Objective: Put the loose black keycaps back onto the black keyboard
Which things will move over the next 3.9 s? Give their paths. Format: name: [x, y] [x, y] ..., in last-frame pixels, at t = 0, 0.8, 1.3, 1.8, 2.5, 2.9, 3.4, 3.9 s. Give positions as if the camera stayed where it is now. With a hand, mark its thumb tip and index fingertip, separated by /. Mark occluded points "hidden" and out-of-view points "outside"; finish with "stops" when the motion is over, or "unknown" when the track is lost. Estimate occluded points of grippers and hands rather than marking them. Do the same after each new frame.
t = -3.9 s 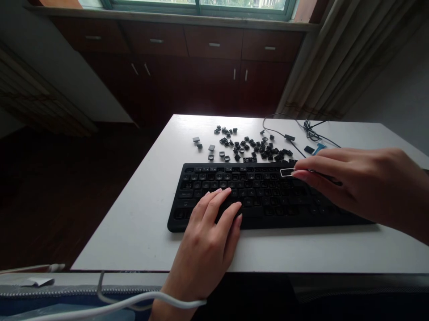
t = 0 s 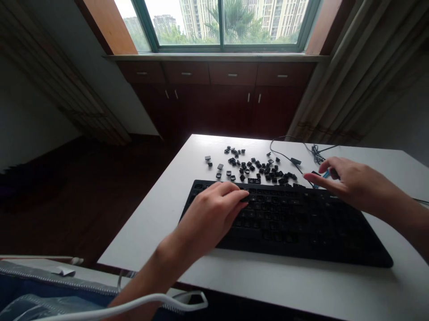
black keycap puller with wire loop and brush: [339, 180] [359, 181] hidden hidden hidden [363, 183] stops
small black keycap: [210, 164] [211, 163] [209, 173] [211, 170] stops
left hand: [244, 202]/[250, 193] [212, 167]/[216, 161] [208, 173]/[213, 170] [210, 171]/[214, 166] [221, 177]/[229, 168] [211, 224]/[216, 203] [219, 230]/[221, 210] [212, 217]/[219, 200]
right hand: [309, 175]/[320, 174] [340, 177]/[341, 184] unknown

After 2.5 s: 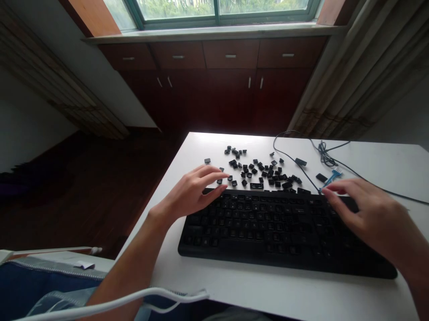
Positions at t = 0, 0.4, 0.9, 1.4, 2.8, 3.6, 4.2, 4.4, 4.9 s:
left hand: [222, 188]/[230, 178] [214, 237]/[218, 216] [222, 242]/[223, 223] [215, 232]/[221, 215] [227, 157]/[228, 153] [225, 159]/[226, 154] [225, 157]/[224, 155] [225, 157]/[223, 154] [231, 154]/[228, 151]
right hand: [327, 198]/[329, 190] [269, 252]/[259, 242] [255, 249]/[253, 229] [284, 238]/[279, 225] [288, 161]/[288, 156] [289, 168]/[285, 164] [298, 174]/[296, 173] [297, 184]/[296, 178] [304, 179]/[303, 178]

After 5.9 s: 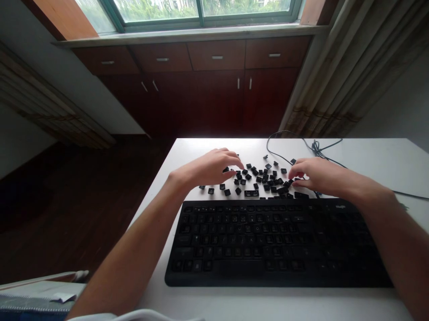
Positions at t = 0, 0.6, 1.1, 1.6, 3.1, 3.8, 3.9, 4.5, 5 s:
black keycap: [291, 181] [289, 175] [294, 176] [292, 178] [226, 212] [161, 281] [162, 276] [157, 280] [154, 286]
left hand: [237, 174]/[245, 172] [239, 176]/[245, 180] [238, 175]/[243, 175] [217, 165]/[218, 158] [226, 214]/[210, 198] [172, 284]/[168, 266] [167, 278]/[170, 260] [161, 278]/[169, 267] [159, 282]/[171, 269]
right hand: [293, 184]/[289, 182] [291, 179]/[285, 173] [294, 179]/[292, 178] [295, 180]/[289, 179] [238, 215]/[234, 200] [177, 283]/[181, 270] [179, 277]/[182, 268] [181, 281]/[171, 270] [183, 287]/[158, 277]

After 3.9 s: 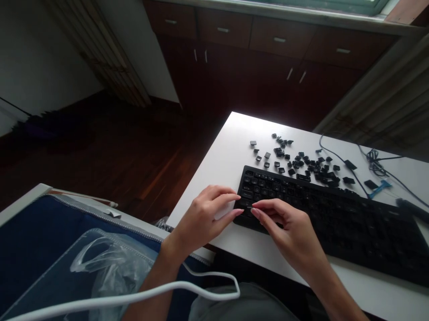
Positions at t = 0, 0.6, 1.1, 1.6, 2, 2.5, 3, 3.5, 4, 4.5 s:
left hand: [238, 212]/[243, 200] [233, 210]/[240, 205] [232, 213]/[243, 206] [230, 209]/[239, 204] [231, 206]/[239, 200] [240, 202]/[242, 184] [238, 202]/[241, 181] [228, 193]/[233, 179] [208, 188]/[215, 181] [232, 180]/[228, 169]
right hand: [255, 212]/[252, 209] [249, 218]/[243, 207] [250, 222]/[239, 207] [251, 221]/[239, 212] [248, 224]/[236, 215] [252, 229]/[237, 215] [256, 223]/[246, 209] [242, 168]/[238, 173] [225, 175]/[225, 174] [240, 190]/[236, 185]

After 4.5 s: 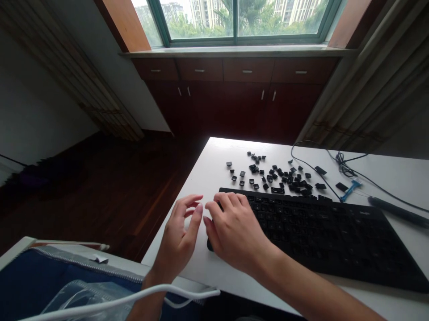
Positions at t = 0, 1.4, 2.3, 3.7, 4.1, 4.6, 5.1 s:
small black keycap: hidden hidden hidden [244, 160] [240, 158] [240, 156] [253, 154]
left hand: [201, 207]/[201, 196] [230, 176]/[232, 169] [225, 171]/[226, 166] [247, 165]/[252, 163] [245, 167]/[245, 161] [243, 162]/[248, 157] [253, 157]/[270, 140]
right hand: [208, 217]/[207, 211] [271, 179]/[268, 175] [262, 166]/[260, 167] [258, 166]/[255, 164] [247, 167]/[249, 165] [251, 171]/[252, 168] [257, 157]/[254, 152]

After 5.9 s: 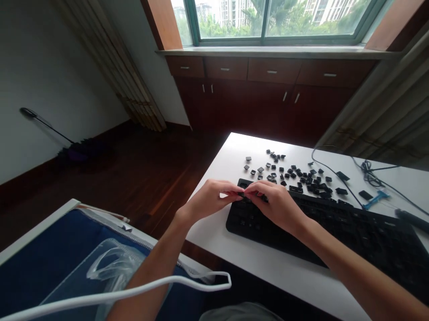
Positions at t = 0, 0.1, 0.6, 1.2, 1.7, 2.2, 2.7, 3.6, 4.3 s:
left hand: [242, 199]/[248, 193] [240, 197]/[247, 192] [236, 199]/[242, 191] [230, 207]/[239, 195] [219, 195]/[227, 186] [219, 195]/[227, 185] [244, 161]/[248, 156] [271, 154]/[276, 157] [270, 154]/[273, 152]
right hand: [249, 196]/[244, 194] [248, 197]/[242, 197] [246, 200]/[240, 195] [248, 205]/[239, 203] [227, 171]/[231, 175] [228, 175]/[228, 172] [258, 165]/[256, 164] [286, 156]/[282, 158] [282, 154]/[277, 153]

